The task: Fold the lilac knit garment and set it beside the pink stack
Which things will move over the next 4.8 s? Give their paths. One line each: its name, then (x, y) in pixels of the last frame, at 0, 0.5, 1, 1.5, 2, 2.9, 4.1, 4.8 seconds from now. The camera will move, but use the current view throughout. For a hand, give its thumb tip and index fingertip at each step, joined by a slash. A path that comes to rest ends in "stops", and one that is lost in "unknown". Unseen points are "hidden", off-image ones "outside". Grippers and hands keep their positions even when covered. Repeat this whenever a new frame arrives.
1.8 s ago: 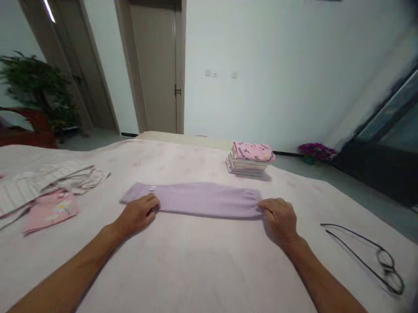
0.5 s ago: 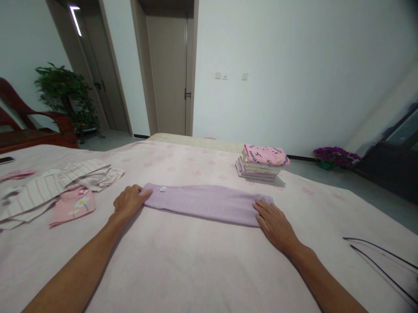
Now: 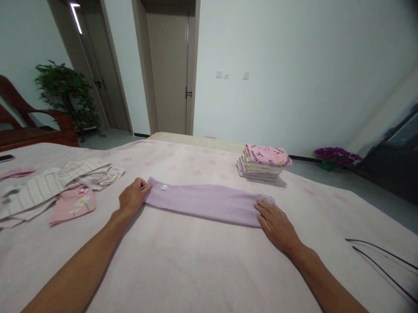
left hand: (150, 184)/(145, 188) (146, 186)/(141, 185) (145, 186)/(141, 181) (169, 199)/(170, 188) (164, 198)/(165, 186) unknown
right hand: (259, 217)/(254, 206) (259, 217)/(254, 205) (260, 217)/(257, 204) (261, 217)/(258, 204) (274, 213)/(274, 199) (270, 211)/(274, 201) (206, 200)/(209, 187) (250, 204)/(252, 194)

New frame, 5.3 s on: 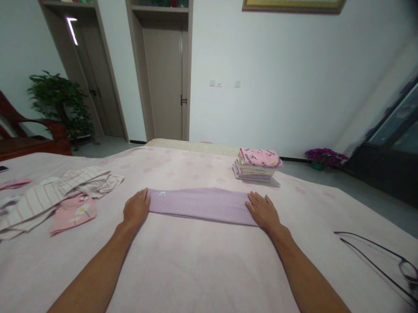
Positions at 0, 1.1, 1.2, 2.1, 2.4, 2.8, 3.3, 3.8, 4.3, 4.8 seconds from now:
lilac knit pants: (205, 204) (204, 205) (204, 205) (228, 204) (229, 203) (231, 204) (237, 207) (238, 208) (238, 208) (234, 208)
left hand: (148, 195)/(147, 189) (150, 195)/(141, 198) (150, 193)/(143, 196) (210, 200)/(213, 199) (221, 212)/(228, 209) (199, 211)/(209, 199) (208, 216)/(221, 210) (214, 224)/(227, 218) (209, 203)/(206, 194) unknown
right hand: (248, 204)/(248, 196) (248, 204)/(247, 196) (248, 204)/(247, 196) (226, 195)/(219, 197) (226, 202)/(224, 200) (251, 197)/(243, 189) (269, 209)/(262, 195) (272, 211)/(265, 200) (262, 204)/(268, 198) (259, 203)/(264, 206)

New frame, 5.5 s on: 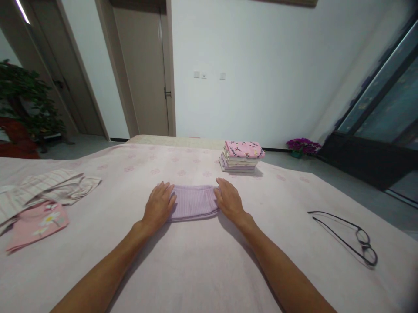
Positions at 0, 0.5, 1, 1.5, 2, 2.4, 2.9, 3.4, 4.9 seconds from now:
left hand: (174, 196)/(173, 187) (183, 203)/(179, 190) (178, 203)/(174, 190) (179, 204)/(173, 190) unknown
right hand: (216, 190)/(216, 181) (203, 203)/(204, 190) (206, 202)/(207, 189) (206, 202)/(207, 190) (206, 202)/(206, 190) (206, 201)/(206, 190) (207, 202)/(206, 190) (207, 201)/(206, 190) (194, 212)/(193, 194)

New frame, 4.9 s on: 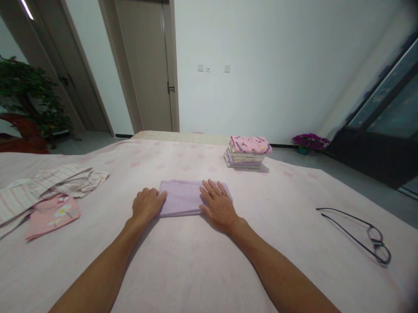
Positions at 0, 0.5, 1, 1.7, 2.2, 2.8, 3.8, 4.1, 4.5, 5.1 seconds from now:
lilac knit pants: (193, 197) (197, 194) (209, 190) (214, 188) (212, 188) (214, 191) (210, 194) (207, 192) (213, 177) (213, 176)
left hand: (165, 191)/(157, 197) (171, 185)/(168, 182) (204, 185)/(205, 180) (218, 201)/(216, 185) (199, 207)/(207, 186) (207, 215)/(217, 196) (189, 192)/(188, 184) (185, 191)/(185, 183) (184, 191)/(183, 182) (187, 193)/(189, 185)
right hand: (201, 206)/(200, 189) (192, 214)/(189, 199) (203, 189)/(200, 185) (221, 191)/(215, 185) (221, 188)/(218, 176) (229, 195)/(226, 182) (218, 192)/(226, 186) (216, 188)/(221, 181) (221, 173)/(224, 171) (221, 190)/(209, 180)

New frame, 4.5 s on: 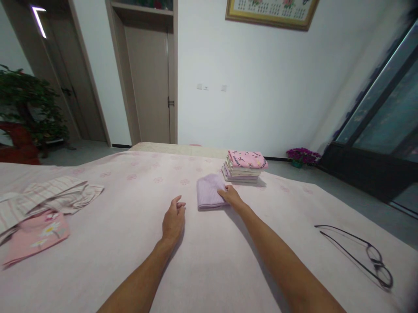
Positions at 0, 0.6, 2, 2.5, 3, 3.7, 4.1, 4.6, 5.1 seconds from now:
lilac knit pants: (211, 191) (212, 191) (208, 172) (208, 172) (209, 172) (211, 171) stops
left hand: (182, 206)/(181, 197) (185, 209)/(187, 201) (188, 208)/(193, 203) (188, 209)/(194, 205) (189, 209)/(195, 206) stops
right hand: (219, 188)/(222, 185) (219, 206)/(208, 195) (213, 177)/(208, 171) (215, 178)/(210, 172) (210, 181)/(204, 173) (207, 178)/(206, 170) (210, 182)/(214, 171) (212, 184)/(212, 174) (211, 189)/(216, 178)

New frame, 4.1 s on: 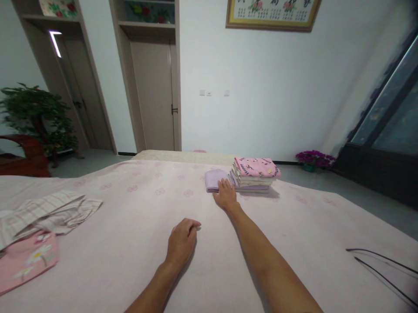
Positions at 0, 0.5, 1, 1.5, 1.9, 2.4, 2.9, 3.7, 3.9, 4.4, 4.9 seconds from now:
cream striped pants: (29, 215) (29, 215) (29, 215) (29, 215) (29, 215) (29, 215) (60, 226) (118, 246) (118, 246) (119, 246) (149, 248)
left hand: (192, 228)/(200, 226) (192, 229)/(200, 227) (193, 230)/(200, 228) (204, 234)/(201, 219) (185, 233)/(187, 220) (66, 218)/(62, 207) unknown
right hand: (215, 193)/(219, 181) (218, 196)/(218, 184) (217, 201)/(223, 189) (222, 222)/(225, 209) (226, 227)/(227, 213) (226, 226)/(227, 213) (226, 225)/(227, 213) (227, 226)/(226, 214) (226, 227)/(224, 217) (208, 238)/(207, 219) (237, 213)/(232, 207)

